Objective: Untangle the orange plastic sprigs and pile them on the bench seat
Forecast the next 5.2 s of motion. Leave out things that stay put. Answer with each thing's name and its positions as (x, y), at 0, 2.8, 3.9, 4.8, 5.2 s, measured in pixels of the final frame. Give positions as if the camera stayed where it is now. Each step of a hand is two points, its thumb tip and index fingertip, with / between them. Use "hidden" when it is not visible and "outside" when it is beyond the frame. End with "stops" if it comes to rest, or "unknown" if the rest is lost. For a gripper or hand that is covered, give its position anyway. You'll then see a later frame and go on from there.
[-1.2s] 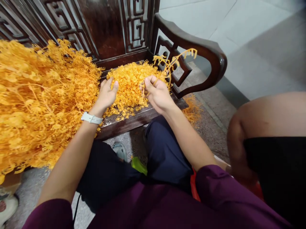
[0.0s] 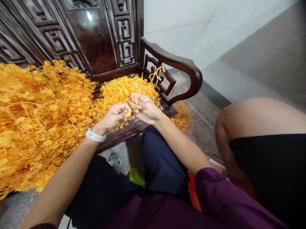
orange plastic sprig, mostly bare stem: (153, 79) (216, 110) (175, 132) (141, 118) (146, 124)
right hand: (129, 95)/(137, 102) (193, 119)/(192, 120) (175, 136)/(167, 141) (158, 124)/(160, 111) (159, 124)/(151, 113)

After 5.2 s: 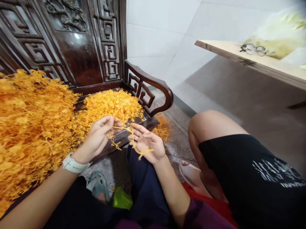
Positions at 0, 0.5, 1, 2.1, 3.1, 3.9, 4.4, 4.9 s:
orange plastic sprig, mostly bare stem: (130, 135) (152, 117) (191, 127) hidden hidden hidden hidden hidden
orange plastic sprig with florets: hidden hidden hidden hidden (4, 134) (28, 118) (99, 141) (120, 132)
left hand: (115, 117)/(115, 121) (150, 143)/(154, 140) (138, 124)/(139, 129) (97, 141)/(99, 136) (13, 142)/outside outside outside (81, 129)/(85, 105)
right hand: (141, 134)/(134, 124) (152, 120)/(151, 116) (185, 122)/(196, 111) (165, 133)/(166, 130) (22, 129)/(22, 129) (58, 109)/(57, 116) (125, 125)/(123, 133) (133, 112)/(117, 126)

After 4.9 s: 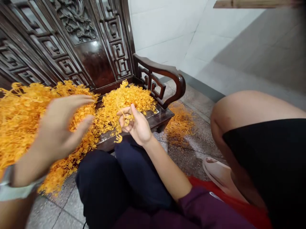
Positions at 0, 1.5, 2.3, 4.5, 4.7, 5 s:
orange plastic sprig with florets: (122, 121) (115, 124) (113, 130) (103, 133) (103, 133) (105, 129)
left hand: (90, 118)/(92, 100) (116, 108)/(122, 117) (119, 117)/(120, 124) (109, 115)/(107, 123) (111, 118)/(106, 127) (112, 120)/(106, 130)
right hand: (132, 103)/(119, 116) (117, 105)/(122, 113) (130, 99)/(130, 104) (110, 112)/(113, 113) (113, 109)/(115, 110) (115, 105)/(117, 110)

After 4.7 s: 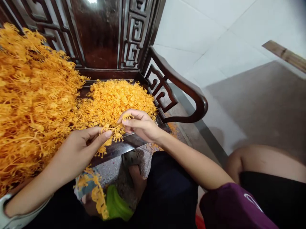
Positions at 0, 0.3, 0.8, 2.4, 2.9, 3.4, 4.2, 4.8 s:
orange plastic sprig with florets: (96, 165) (99, 155) (110, 153) (117, 177) (120, 173) (128, 164) (111, 162) (119, 164)
left hand: (112, 134)/(99, 147) (110, 136)/(97, 151) (122, 150)/(107, 164) (126, 157)/(121, 155) (119, 148)/(117, 149) (123, 156)/(116, 160) (123, 135)/(116, 144) (126, 133)/(124, 136)
right hand: (121, 122)/(121, 121) (129, 118)/(127, 124) (142, 114)/(142, 126) (122, 151)/(121, 149) (128, 156)/(127, 150) (146, 132)/(143, 138) (143, 118)/(140, 116) (128, 128)/(130, 131)

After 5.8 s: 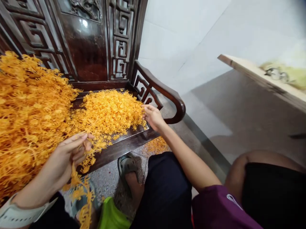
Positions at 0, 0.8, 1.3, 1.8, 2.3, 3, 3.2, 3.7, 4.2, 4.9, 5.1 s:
orange plastic sprig with florets: (82, 175) (98, 174) (100, 172) (97, 163) (116, 124) (98, 110) (96, 129) (85, 112) (93, 116) (111, 106) (118, 107)
left hand: (92, 136)/(93, 138) (107, 137)/(109, 145) (113, 142)/(109, 153) (100, 134)/(98, 139) (112, 107)/(116, 102) (98, 96)/(98, 93) (96, 98)/(94, 95) (80, 97)/(80, 88) (88, 100)/(87, 90) (116, 111)/(113, 108) (119, 113)/(115, 118)
right hand: (143, 107)/(143, 107) (110, 143)/(112, 140) (118, 139)/(120, 144) (151, 99)/(152, 100) (136, 95)/(128, 100) (105, 99)/(109, 105) (106, 99)/(114, 108) (122, 91)/(123, 91) (119, 101)/(117, 99) (109, 99)/(114, 110) (114, 100)/(119, 111)

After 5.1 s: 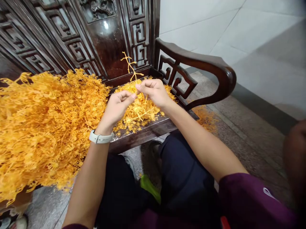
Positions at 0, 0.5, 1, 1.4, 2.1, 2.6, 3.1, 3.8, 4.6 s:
orange plastic sprig with florets: (139, 90) (129, 99) (126, 92) (126, 94) (114, 102) (121, 97) (122, 98) (119, 95) (127, 95)
left hand: (140, 96)/(137, 101) (128, 91)/(129, 94) (129, 89)/(129, 95) (129, 90)/(128, 101) (98, 79)/(109, 92) (125, 89)/(119, 93) (126, 96)/(121, 93) (118, 87)/(115, 86) (127, 89)/(125, 90)
right hand: (133, 83)/(140, 94) (130, 100)/(132, 85) (126, 94)/(135, 95) (129, 87)/(133, 92) (140, 77)/(144, 79) (133, 83)/(136, 90) (129, 91)/(134, 95) (138, 91)/(138, 84) (130, 90)/(134, 91)

